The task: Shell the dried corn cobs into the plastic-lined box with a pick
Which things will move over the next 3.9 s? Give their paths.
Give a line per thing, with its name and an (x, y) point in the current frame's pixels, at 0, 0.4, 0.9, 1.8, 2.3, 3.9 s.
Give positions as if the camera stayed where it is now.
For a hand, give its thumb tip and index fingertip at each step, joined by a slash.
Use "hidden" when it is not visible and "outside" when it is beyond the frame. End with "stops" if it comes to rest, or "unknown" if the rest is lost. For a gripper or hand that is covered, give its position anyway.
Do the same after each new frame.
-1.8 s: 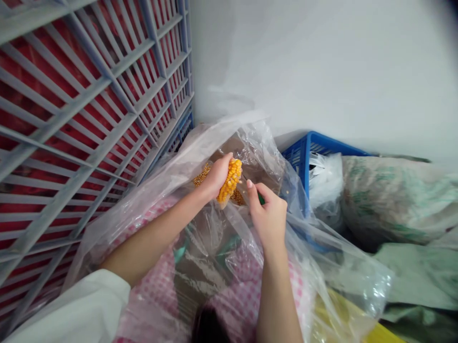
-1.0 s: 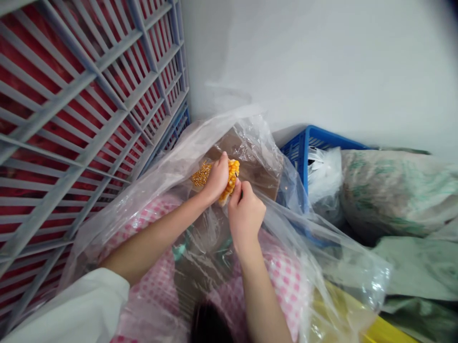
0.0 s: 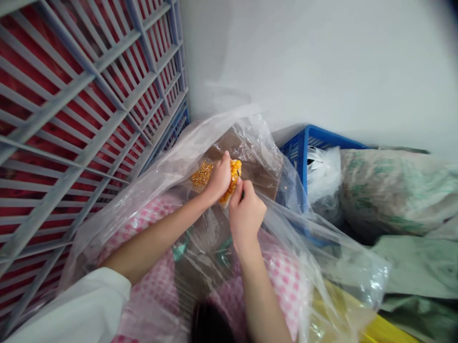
dried yellow corn cob: (233, 178) (226, 177) (232, 183) (228, 180) (238, 185) (219, 218)
green-handled metal pick: (242, 190) (255, 188) (254, 190) (255, 186) (250, 191) (262, 177)
left hand: (227, 151)/(232, 168) (229, 148)/(229, 164) (239, 157)/(236, 174) (236, 151)/(234, 168) (239, 155)/(238, 177) (251, 181)/(237, 230)
right hand: (241, 183)/(237, 193) (253, 182)/(248, 199) (249, 186)/(249, 203) (251, 182)/(249, 200) (252, 182)/(246, 193) (248, 188)/(244, 177)

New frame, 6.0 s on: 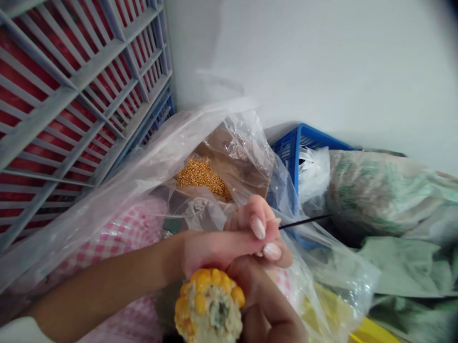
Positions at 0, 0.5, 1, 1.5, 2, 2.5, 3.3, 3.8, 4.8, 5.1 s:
dried yellow corn cob: hidden hidden (226, 264) (202, 173) (202, 168) (209, 168) (205, 181) (215, 179) (215, 172) (206, 166)
green-handled metal pick: (293, 225) (296, 225) (280, 192) (227, 190) (219, 198) (219, 187) (218, 193) (221, 193) (224, 181) (221, 185)
right hand: (263, 246)/(245, 231) (267, 246)/(245, 236) (257, 188)/(246, 194) (233, 187)/(228, 191) (212, 197)/(207, 202) (221, 192)/(222, 211) (224, 197)/(223, 219) (225, 193)/(223, 212) (223, 188)/(215, 196) (225, 190)/(223, 209)

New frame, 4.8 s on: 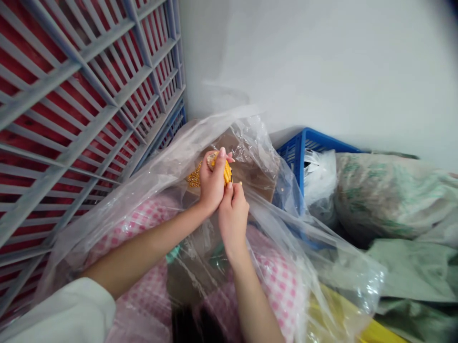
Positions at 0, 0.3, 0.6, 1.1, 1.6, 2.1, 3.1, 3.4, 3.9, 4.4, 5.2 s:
dried yellow corn cob: (225, 171) (217, 165) (226, 170) (221, 170) (215, 165) (214, 163) (215, 168) (213, 162) (224, 174) (218, 168) (229, 173)
green-handled metal pick: (232, 180) (229, 182) (232, 189) (232, 181) (229, 188) (232, 177) (228, 184) (230, 185) (232, 195) (228, 182) (232, 186)
left hand: (221, 150)/(226, 159) (212, 133)/(219, 145) (236, 142)/(234, 155) (208, 140)/(215, 152) (215, 127)/(220, 143) (199, 129)/(208, 144) (200, 137)/(208, 151) (206, 127)/(211, 140) (223, 142)/(223, 155) (203, 138)/(211, 150) (240, 150)/(236, 160)
right hand: (232, 186)/(224, 193) (233, 187)/(231, 204) (235, 192)/(233, 208) (235, 188)/(228, 197) (234, 193)/(230, 208) (235, 187)/(229, 196) (225, 190)/(223, 197) (235, 189)/(233, 206) (230, 191)/(225, 203) (227, 187)/(222, 196) (233, 189)/(231, 204)

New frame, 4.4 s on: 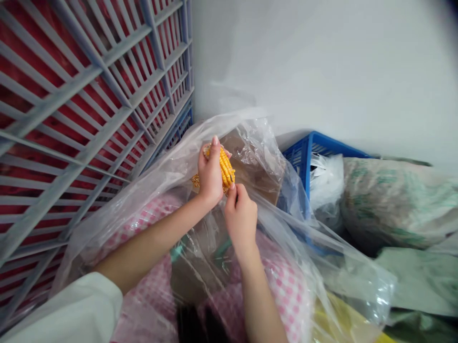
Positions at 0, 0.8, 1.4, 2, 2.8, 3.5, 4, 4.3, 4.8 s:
dried yellow corn cob: (225, 169) (236, 174) (232, 171) (233, 176) (244, 178) (245, 174) (246, 173) (249, 175) (253, 180)
green-handled metal pick: (235, 183) (239, 187) (240, 183) (241, 180) (248, 189) hidden hidden hidden hidden
left hand: (213, 139)/(219, 151) (249, 152)/(243, 162) (227, 146)/(231, 158) (240, 144)/(244, 153) (263, 168)/(261, 176) (263, 176)/(261, 164) (265, 173)/(265, 172) (267, 178)/(264, 174) (270, 186)/(260, 186)
right hand: (233, 188)/(228, 196) (240, 190)/(238, 204) (234, 188)/(224, 194) (245, 185)/(242, 202) (250, 190)/(249, 208) (245, 189)/(233, 190) (249, 191)/(246, 205) (245, 192)/(237, 188) (248, 193)/(244, 204)

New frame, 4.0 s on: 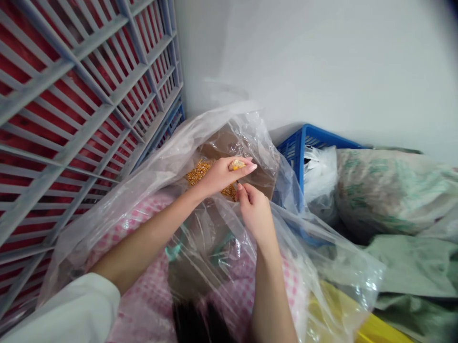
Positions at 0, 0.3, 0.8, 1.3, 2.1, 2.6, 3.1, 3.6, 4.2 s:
dried yellow corn cob: (236, 169) (239, 170) (243, 175) (245, 179) (232, 167) (227, 170) (231, 168) (262, 200) (278, 210)
green-handled metal pick: hidden hidden hidden hidden (256, 182) (265, 168) (247, 197) (310, 180) (319, 175)
left hand: (255, 167)/(256, 167) (257, 172)/(254, 168) (260, 181)/(251, 181) (261, 187)/(252, 184) (238, 138)/(244, 157) (219, 126)/(231, 153) (211, 127)/(221, 149) (276, 173)/(257, 199) (297, 179)/(275, 205)
right hand: (240, 186)/(238, 201) (237, 188)/(229, 184) (240, 188)/(236, 200) (243, 192)/(237, 202) (258, 185)/(252, 197) (269, 170)/(254, 184) (262, 171)/(245, 186) (298, 176)/(288, 187) (314, 178)/(295, 190)

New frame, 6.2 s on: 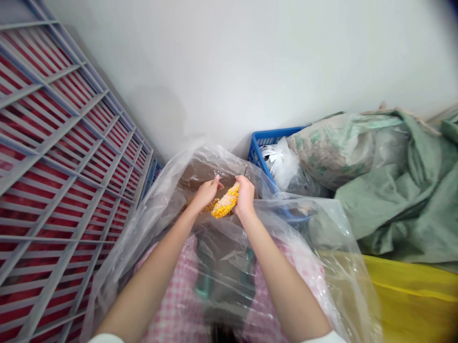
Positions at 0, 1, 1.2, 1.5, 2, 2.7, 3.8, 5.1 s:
dried yellow corn cob: (226, 201) (226, 202) (227, 206) (225, 206) (228, 205) (231, 199) (236, 190) (233, 200)
left hand: (221, 175)/(224, 189) (217, 173)/(228, 192) (226, 178)/(237, 196) (226, 176)/(232, 196) (226, 180)/(239, 188) (230, 183)/(237, 192) (235, 192)/(238, 200) (232, 187)/(240, 193)
right hand: (238, 178)/(241, 184) (235, 176)/(238, 185) (231, 177)/(235, 188) (230, 179)/(234, 188) (228, 177)/(233, 189) (236, 171)/(238, 184) (242, 166)/(245, 181) (235, 167)/(240, 182)

